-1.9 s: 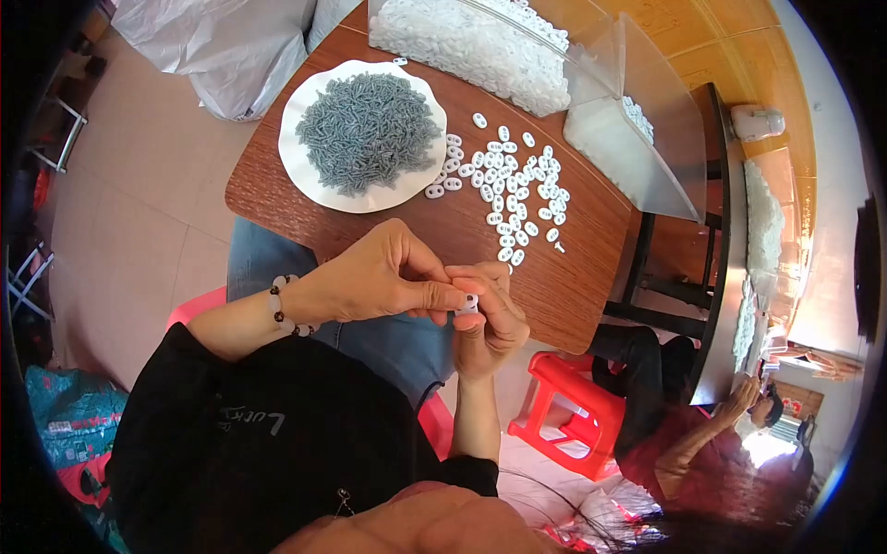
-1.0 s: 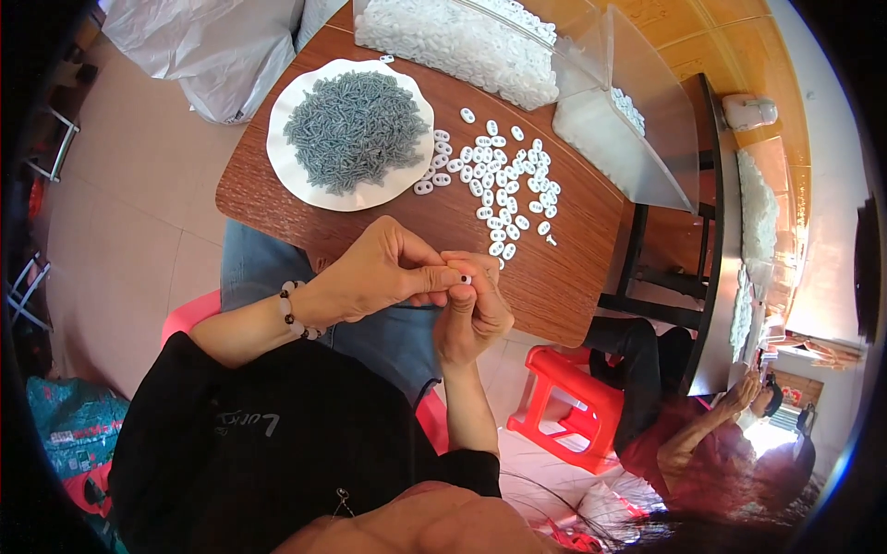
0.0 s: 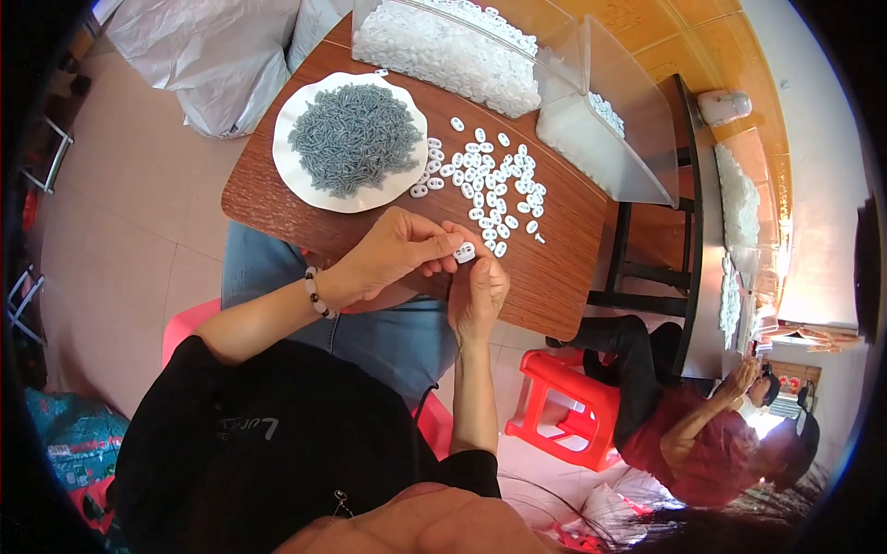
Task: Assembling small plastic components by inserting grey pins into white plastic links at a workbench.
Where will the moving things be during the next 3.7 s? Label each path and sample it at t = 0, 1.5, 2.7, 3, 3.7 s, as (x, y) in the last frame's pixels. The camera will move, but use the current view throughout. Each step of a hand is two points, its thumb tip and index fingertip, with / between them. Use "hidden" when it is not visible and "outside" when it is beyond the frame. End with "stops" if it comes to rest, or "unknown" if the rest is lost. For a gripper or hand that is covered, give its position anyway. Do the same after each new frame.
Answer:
left hand: (459, 240)/(457, 260) (455, 229)/(450, 250) (451, 257)/(443, 274) (449, 263)/(438, 277) (449, 264)/(435, 279)
right hand: (486, 265)/(456, 230) (454, 252)/(465, 224) (637, 155)/(646, 152) (528, 240)/(532, 239) (482, 205)/(487, 194)

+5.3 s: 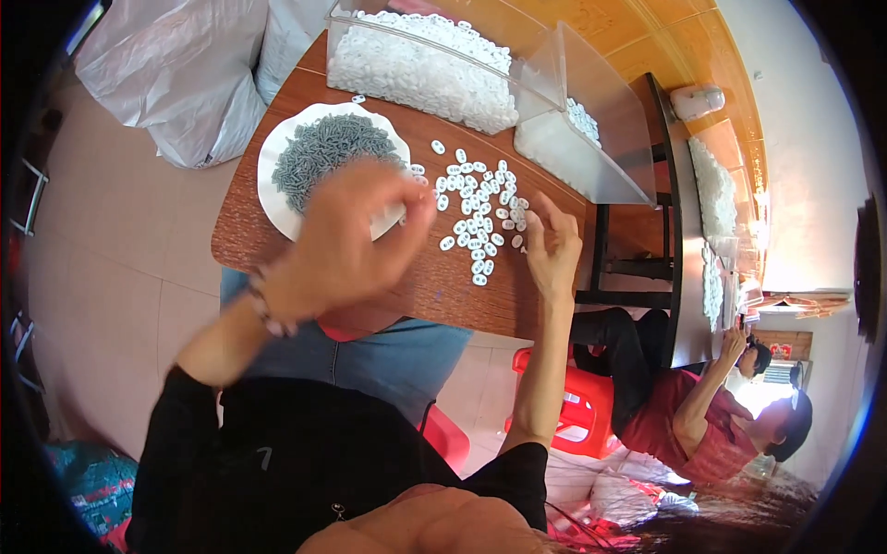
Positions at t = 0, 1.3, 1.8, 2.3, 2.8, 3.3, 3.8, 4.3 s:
handful of white plastic links: hidden hidden (405, 18) (472, 6) (505, 173) (468, 195) (472, 194) hidden
left hand: (428, 211)/(427, 201) (398, 37)/(392, 36) (439, 29)/(423, 31) (500, 12)/(481, 14) (527, 194)/(508, 187) (502, 214)/(473, 182) (528, 190)/(497, 172) (495, 211)/(506, 202)
right hand: (528, 217)/(537, 198) (553, 249)/(550, 244) (550, 251)/(547, 244) (546, 250)/(544, 243) stops

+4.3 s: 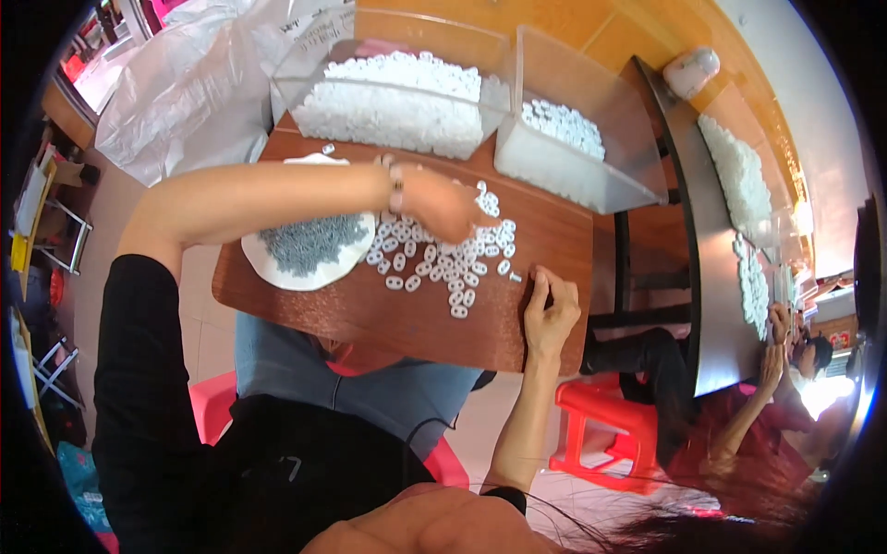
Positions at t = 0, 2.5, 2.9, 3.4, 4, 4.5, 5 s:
handful of white plastic links: hidden (340, 75) (386, 34) (470, 179) (446, 228) (448, 227) hidden
left hand: (471, 238)/(490, 227) (361, 85)/(348, 79) (421, 39)/(412, 46) (510, 203)/(489, 200) (462, 244)/(437, 214) (476, 204)/(463, 197) (454, 209)/(472, 205)

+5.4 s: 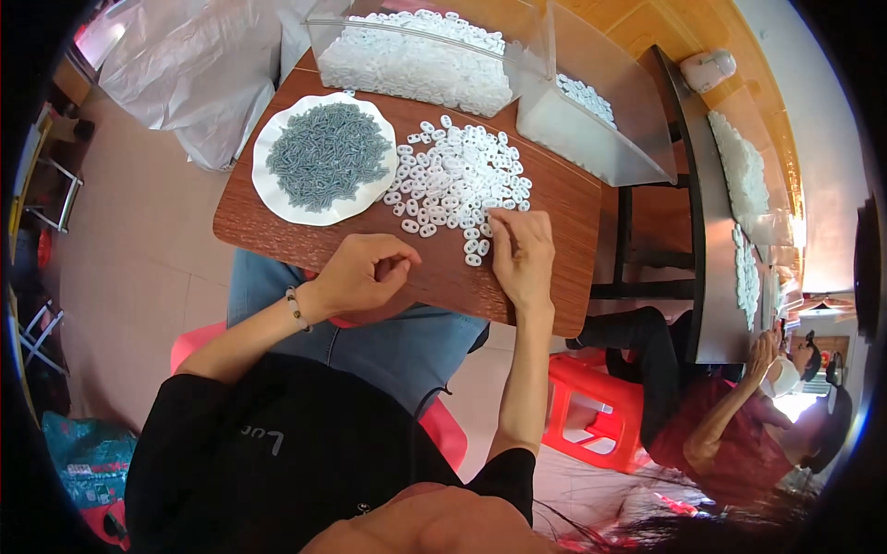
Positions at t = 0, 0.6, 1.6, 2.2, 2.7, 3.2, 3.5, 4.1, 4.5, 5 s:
small white plastic insert: hidden hidden (415, 262) (418, 274) (434, 269) (449, 273) (451, 273) (421, 243) (368, 188) hidden
left hand: (407, 268)/(417, 267) (408, 268)/(418, 264) (407, 249)/(414, 270) (409, 272)/(416, 290) (373, 237)/(372, 244) (332, 181)/(327, 170) (311, 165)/(307, 154) (328, 167)/(326, 164) (344, 195)/(345, 189) (395, 262)/(400, 271)
right hand: (501, 223)/(498, 215) (477, 212)/(473, 195) (436, 267)/(436, 249) (425, 274)/(429, 262) (436, 273)/(438, 267) (446, 278)/(453, 256) (450, 277)/(458, 260) (423, 246)/(423, 238) (374, 198)/(374, 185) (407, 273)/(406, 270)

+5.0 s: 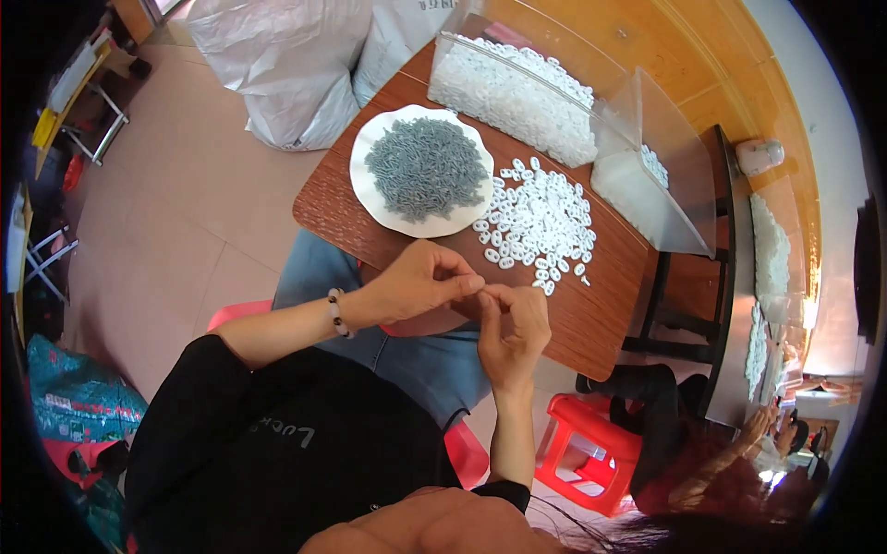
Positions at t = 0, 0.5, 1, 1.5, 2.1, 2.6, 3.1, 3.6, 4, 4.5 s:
small white plastic insert: hidden hidden hidden hidden (507, 310) (502, 311) (498, 314) (500, 315) (493, 314) (490, 315)
left hand: (479, 283)/(477, 292) (507, 266)/(511, 270) (507, 275)/(510, 275) (496, 301)/(498, 304) (490, 299)/(490, 302) (489, 303)/(489, 307) (484, 312)/(483, 310) stops
right hand: (487, 295)/(489, 293) (521, 299)/(529, 293) (511, 296)/(516, 290) (507, 305)/(510, 298) (510, 312)/(511, 304) (506, 314)/(506, 309) (502, 318)/(504, 313) (504, 319)/(507, 313) (497, 319)/(502, 313) (494, 321)/(497, 314)

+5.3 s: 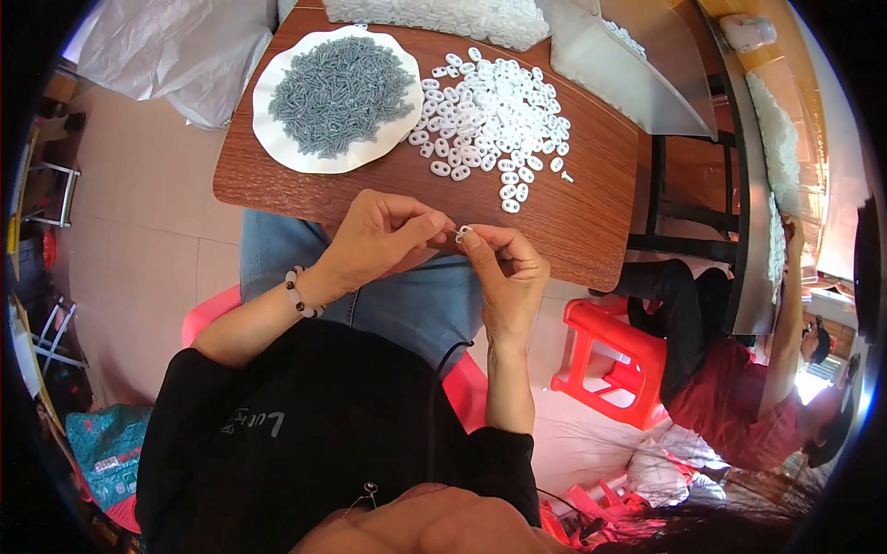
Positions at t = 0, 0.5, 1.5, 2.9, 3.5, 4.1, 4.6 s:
small white plastic insert: (464, 234) (497, 243) (505, 252) (476, 257) (474, 257) (471, 256) (465, 269)
small grey pin: (455, 231) (489, 237) (497, 246) (465, 254) (464, 253) (461, 253) hidden
white oval two-hole link: (460, 173) (461, 172) (458, 223) (452, 243) (453, 246) (451, 248) (458, 265)
left hand: (437, 220)/(451, 233) (464, 195)/(463, 168) (453, 211)/(460, 225) (440, 240)/(452, 241) (443, 244)/(450, 242) (447, 249)/(448, 243) (446, 263)/(455, 256)
right hand: (470, 238)/(470, 230) (501, 246)/(502, 238) (510, 254)/(507, 246) (483, 260)/(485, 254) (479, 260)/(482, 255) (475, 258)/(479, 255) (462, 274)/(470, 253)

